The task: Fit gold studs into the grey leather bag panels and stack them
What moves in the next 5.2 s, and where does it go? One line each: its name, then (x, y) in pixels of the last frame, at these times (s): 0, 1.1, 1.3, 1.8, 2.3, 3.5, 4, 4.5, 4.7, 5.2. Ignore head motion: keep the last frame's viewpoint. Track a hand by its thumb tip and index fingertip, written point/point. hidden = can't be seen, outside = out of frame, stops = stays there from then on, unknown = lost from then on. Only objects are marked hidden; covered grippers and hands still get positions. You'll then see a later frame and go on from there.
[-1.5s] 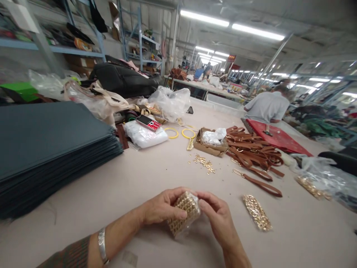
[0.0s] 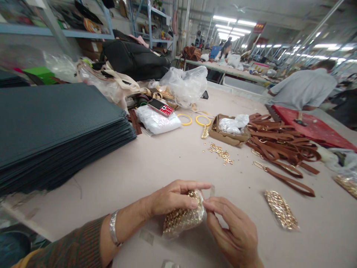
pack of gold studs: (183, 216) (181, 221) (180, 221) (180, 220) (182, 206) (186, 201) (190, 185) (188, 189) (188, 195) (189, 200)
left hand: (199, 207)/(212, 187) (200, 215)/(208, 181) (199, 217)/(208, 187) (198, 213)/(205, 186) (196, 189)/(196, 171) (194, 196)/(196, 180) (194, 194)/(196, 176) (189, 192)/(193, 176) (190, 193)/(193, 178) (193, 196)/(192, 183)
right hand: (213, 210)/(204, 209) (208, 207)/(202, 203) (208, 206)/(201, 206) (206, 206)/(198, 203) (201, 199)/(197, 195) (196, 205)/(197, 212) unknown

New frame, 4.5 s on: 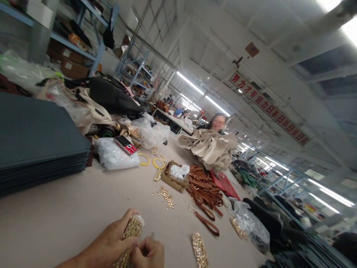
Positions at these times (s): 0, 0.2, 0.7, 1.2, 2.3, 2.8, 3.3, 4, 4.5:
pack of gold studs: (128, 240) (127, 246) (127, 253) (137, 252) (154, 247) hidden hidden (185, 249) (180, 261)
left hand: (132, 239)/(140, 220) (132, 240)/(140, 222) (135, 244)/(137, 229) (137, 244)/(143, 214) (154, 241)/(154, 241) (156, 235)/(155, 236) (155, 236)/(160, 234) (136, 208)/(137, 208) outside/(187, 252)
right hand: (134, 249)/(136, 260) (135, 245)/(133, 258) (146, 238)/(150, 224) (153, 230)/(155, 227) (161, 237)/(156, 233) (164, 234)/(160, 228) (167, 235)/(162, 230) (192, 243)/(190, 235) (192, 247)/(191, 246)

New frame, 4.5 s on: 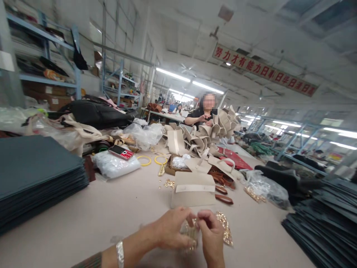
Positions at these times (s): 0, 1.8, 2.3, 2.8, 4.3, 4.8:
pack of gold studs: (190, 232) hidden (175, 260) (177, 251) hidden hidden

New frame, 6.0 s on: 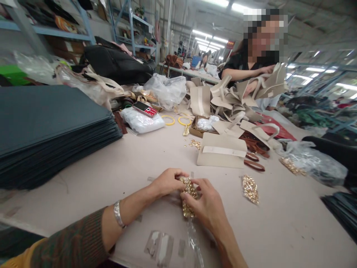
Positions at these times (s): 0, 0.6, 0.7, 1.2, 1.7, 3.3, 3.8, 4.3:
pack of gold studs: (189, 198) (184, 200) (184, 197) (185, 187) (184, 189) hidden hidden (185, 180)
clear plastic wrapper: (194, 242) (198, 246) (193, 243) (192, 227) (190, 213) hidden hidden hidden
beige leather bag panel: (228, 130) (228, 130) (228, 130) (228, 130) (228, 130) (240, 123) (265, 115) hidden
left hand: (185, 188)/(190, 179) (190, 180)/(186, 184) (189, 181)/(185, 184) (187, 177)/(186, 180) (184, 171)/(179, 173) unknown
right hand: (189, 193)/(190, 183) (192, 193)/(186, 190) (192, 194)/(187, 191) (193, 184)/(189, 180) (217, 147)/(210, 131) (233, 134)/(232, 131) (281, 110)/(278, 114) (236, 121)/(242, 117)

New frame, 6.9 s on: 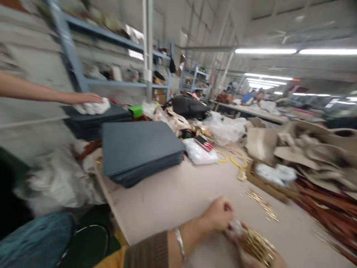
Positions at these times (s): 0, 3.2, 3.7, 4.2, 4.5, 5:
pack of gold studs: (258, 246) hidden (257, 257) (260, 257) (260, 255) (250, 229)

